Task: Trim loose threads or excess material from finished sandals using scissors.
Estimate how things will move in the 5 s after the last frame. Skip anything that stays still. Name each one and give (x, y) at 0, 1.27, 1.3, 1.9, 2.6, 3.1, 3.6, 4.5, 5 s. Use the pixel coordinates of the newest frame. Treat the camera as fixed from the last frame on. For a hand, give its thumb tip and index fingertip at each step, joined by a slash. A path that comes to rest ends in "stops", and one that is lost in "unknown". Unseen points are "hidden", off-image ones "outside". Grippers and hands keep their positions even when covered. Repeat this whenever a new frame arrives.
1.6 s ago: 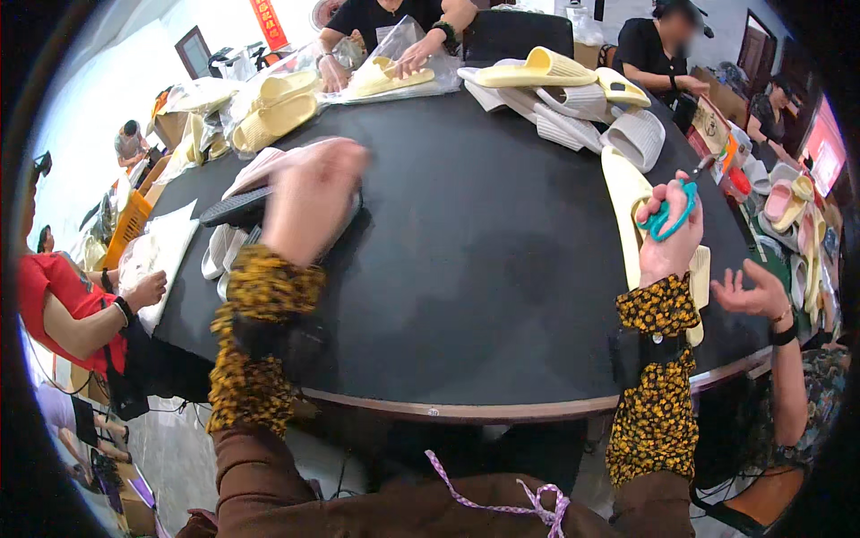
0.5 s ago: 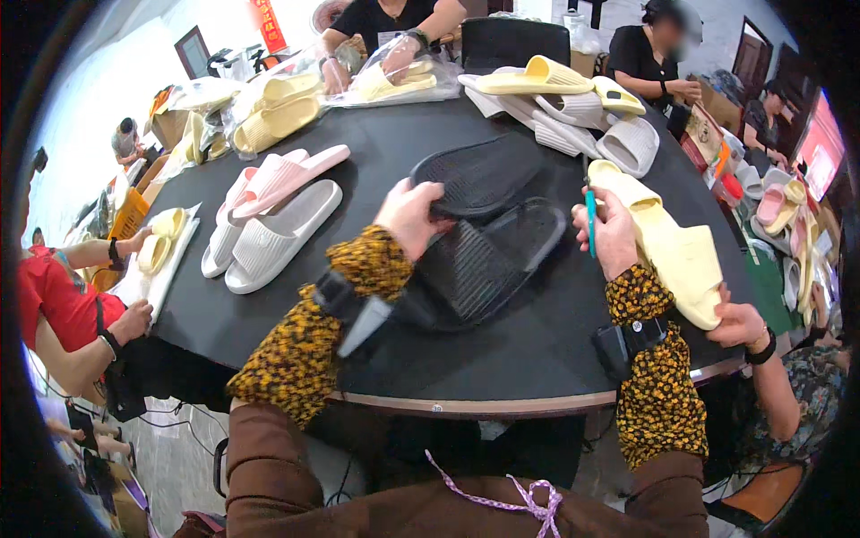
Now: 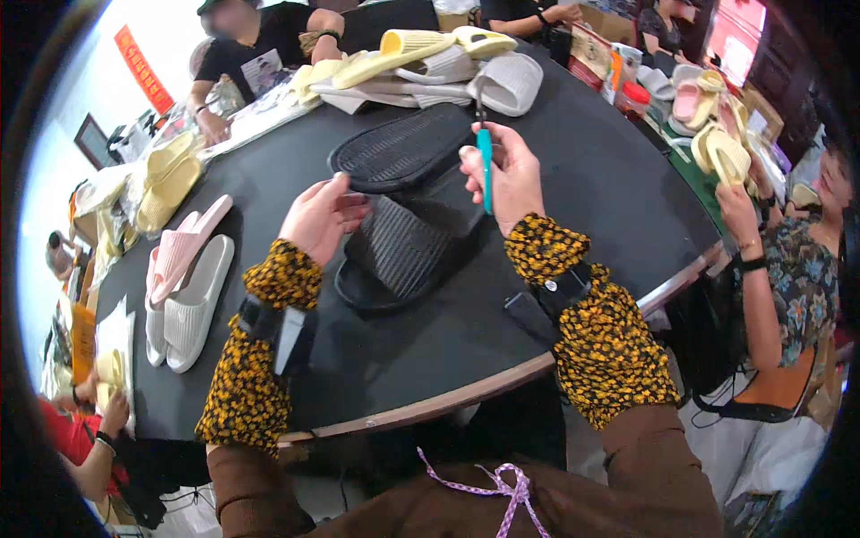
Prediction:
teal-handled scissors: (484, 151) (488, 163) (487, 164) (483, 157) (451, 164) (382, 187) (372, 196) (429, 161) (444, 153)
black sandal: (407, 249) (566, 198) stops
light grey sandal: (196, 303) (225, 297) (227, 298) (325, 299) (337, 297) (343, 302) (354, 278) (454, 212) (495, 173)
light grey sandal: (156, 330) (179, 324) (181, 318) (316, 227) (369, 206) stops
pink sandal: (188, 246) (208, 230) (209, 230) (306, 171) (277, 179) stops
pink sandal: (156, 272) (167, 272) (168, 272) (228, 211) (225, 249) stops
left hand: (339, 175)/(351, 182) (174, 294)/(171, 294) (178, 293)/(174, 294) (274, 247)/(264, 235) (266, 315)/(253, 272) (324, 386)/(292, 315) (335, 354)/(312, 288) (428, 272)/(435, 219) (363, 216)/(368, 179)
right hand: (463, 150)/(475, 132) (467, 161)/(475, 145) (465, 162)/(473, 145) (460, 157)/(470, 138) (432, 168)/(429, 146) (360, 204)/(360, 176) (360, 213)/(352, 191) (412, 166)/(409, 150) (427, 157)/(426, 142)

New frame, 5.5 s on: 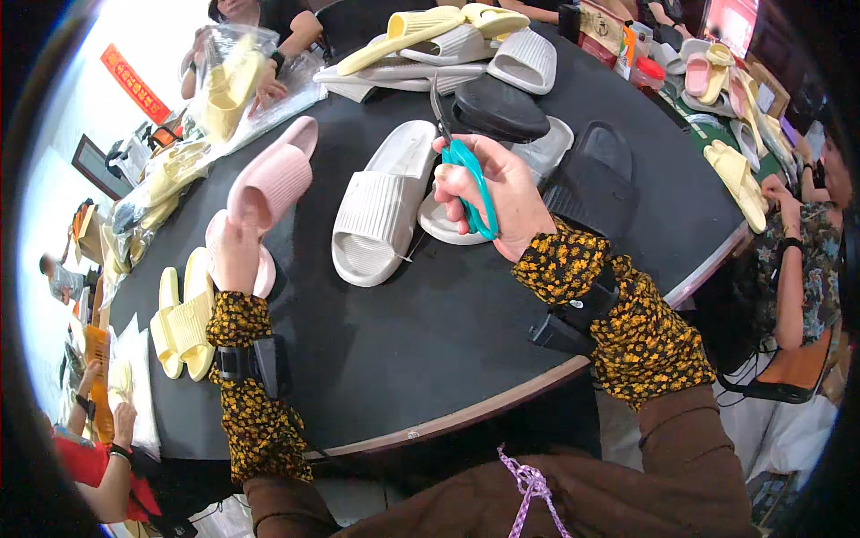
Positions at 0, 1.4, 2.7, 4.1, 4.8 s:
teal-handled scissors: (460, 161) (456, 173) (444, 177) (468, 106) (478, 139)
pink sandal: (273, 175) (219, 176) (281, 162) hidden (411, 115)
pink sandal: (242, 262) (288, 228) (325, 218) hidden (526, 124)
left hand: (256, 214)/(245, 206) (205, 230)/(220, 220) (301, 184)/(309, 174) (370, 153)/(402, 148) (446, 270)/(463, 264)
right hand: (441, 172)/(438, 154) (439, 183)/(433, 166) (427, 187)/(428, 160) (466, 95)/(465, 70) (463, 138)/(467, 98)

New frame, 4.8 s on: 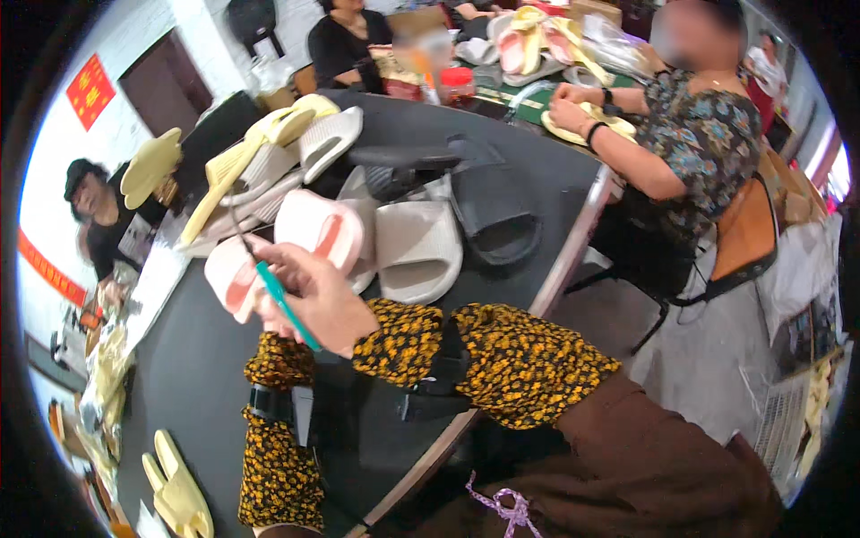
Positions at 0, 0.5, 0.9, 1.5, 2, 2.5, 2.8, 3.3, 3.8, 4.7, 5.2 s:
teal-handled scissors: (273, 286) (295, 293) (289, 299) (301, 292) (296, 291) (294, 294) (300, 295) (293, 296) (292, 306) (289, 349) (290, 348)
pink sandal: (239, 273) (256, 300) stops
pink sandal: (320, 235) (292, 261) stops
yellow sandal: (184, 487) (184, 487) (184, 487) (190, 456) (215, 380) (216, 376) (216, 376) (243, 352) (246, 331) (180, 329) (174, 330)
yellow sandal: (160, 495) (160, 495) (162, 489) (168, 493) (217, 442) (273, 419) (273, 419) (273, 419) (273, 419) (238, 366) (232, 367)
left hand: (326, 383)/(339, 371) (254, 401)/(252, 387) (167, 499)/(163, 496) (201, 492)/(202, 488) (289, 358)/(283, 331) (279, 355)/(267, 332) (233, 347)/(227, 328) (214, 360)/(229, 373) (216, 359)/(233, 350) (179, 360)/(182, 340) (173, 362)/(172, 340)
right hand: (257, 298)/(253, 255) (284, 317)/(270, 280) (277, 311)/(270, 290) (284, 307)/(277, 282) (281, 308)/(277, 281) (280, 306)/(276, 283) (285, 307)/(281, 285) (281, 316)/(278, 289) (278, 324)/(277, 298) (281, 368)/(267, 330) (300, 361)/(284, 333)

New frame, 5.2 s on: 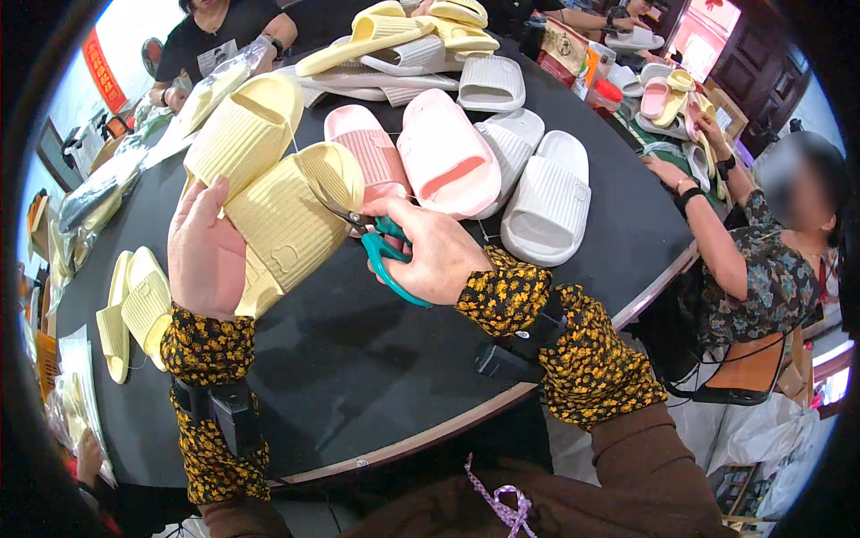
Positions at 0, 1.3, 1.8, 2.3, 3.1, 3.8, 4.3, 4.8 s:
teal-handled scissors: (372, 235) (378, 238) (380, 237) (381, 228) (380, 227) (382, 226) (385, 209) (387, 209)
yellow sandal: (242, 141) (246, 156) (248, 156) (265, 157) (247, 147) (249, 142) (290, 147) (293, 150)
yellow sandal: (289, 222) (301, 227) (302, 228) (313, 237) (297, 224) (296, 222) (315, 245) (312, 248)
left hand: (217, 179)/(227, 154) (241, 185)/(245, 157) (240, 185)/(245, 159) (259, 189)/(264, 164) (231, 181)/(236, 155) (226, 181)/(231, 153) (261, 189)/(270, 166) (269, 196)/(277, 171)
right hand: (376, 256)/(374, 216) (382, 246)/(382, 217) (381, 245)/(380, 216) (385, 239)/(387, 207) (384, 241)/(384, 209) (379, 242)/(380, 210) (389, 225)/(395, 192) (387, 225)/(392, 190)

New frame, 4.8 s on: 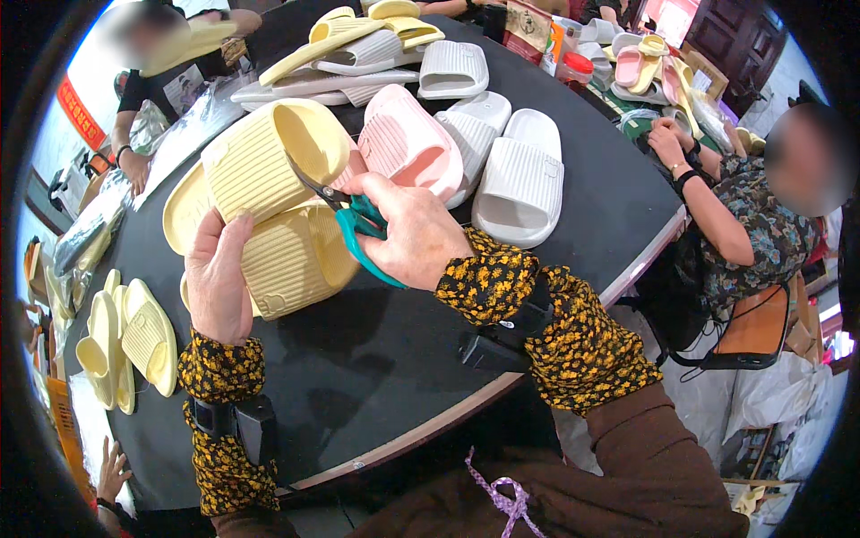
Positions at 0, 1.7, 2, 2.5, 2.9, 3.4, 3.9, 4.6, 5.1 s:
teal-handled scissors: (352, 213) (354, 202) (354, 201) (351, 199) (356, 189) (343, 200) (339, 203) (323, 192) (373, 183)
yellow sandal: (255, 168) (260, 167) (260, 166) (259, 165) (255, 171) (264, 174) (280, 169) (289, 115) (445, 76)
yellow sandal: (286, 260) (288, 262) (288, 262) (286, 260) (295, 257) (291, 260) (291, 269) (272, 209) (428, 115)
left hand: (238, 217)/(244, 191) (257, 223)/(261, 196) (255, 222)/(259, 195) (255, 220)/(259, 192) (238, 218)/(244, 193) (248, 229)/(247, 202) (256, 241)/(251, 211) (275, 148)/(284, 117) (335, 88)/(345, 70)
right hand: (353, 228)/(354, 193) (354, 218)/(358, 175) (350, 221)/(355, 176) (344, 219)/(349, 178) (347, 210)/(350, 172) (342, 218)/(344, 179) (334, 218)/(342, 175) (324, 185)/(341, 145) (360, 141)/(381, 113)

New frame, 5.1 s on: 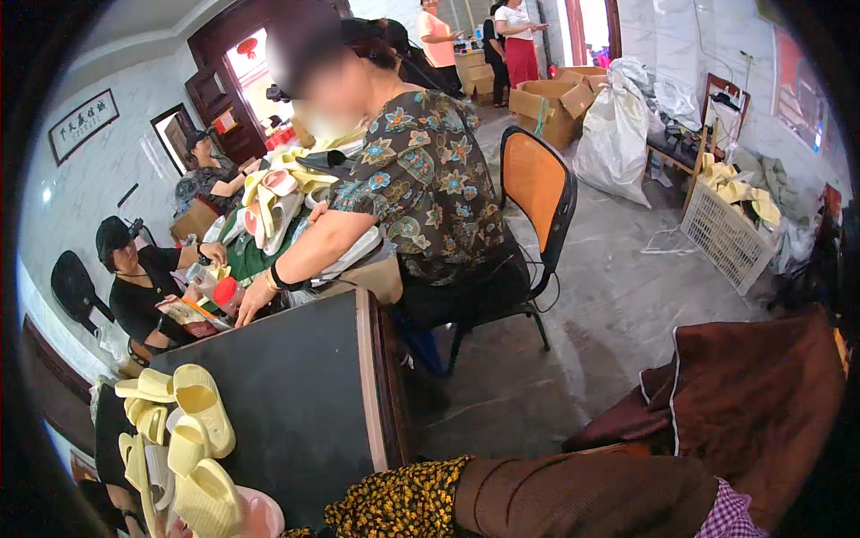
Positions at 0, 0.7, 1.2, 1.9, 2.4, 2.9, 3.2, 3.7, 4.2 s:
teal-handled scissors: outside (247, 528) outside outside outside hidden hidden outside outside
yellow sandal: (188, 451) (198, 476) stops
yellow sandal: (208, 500) outside stops
right hand: outside outside/(229, 523) outside/(231, 535) outside outside unknown

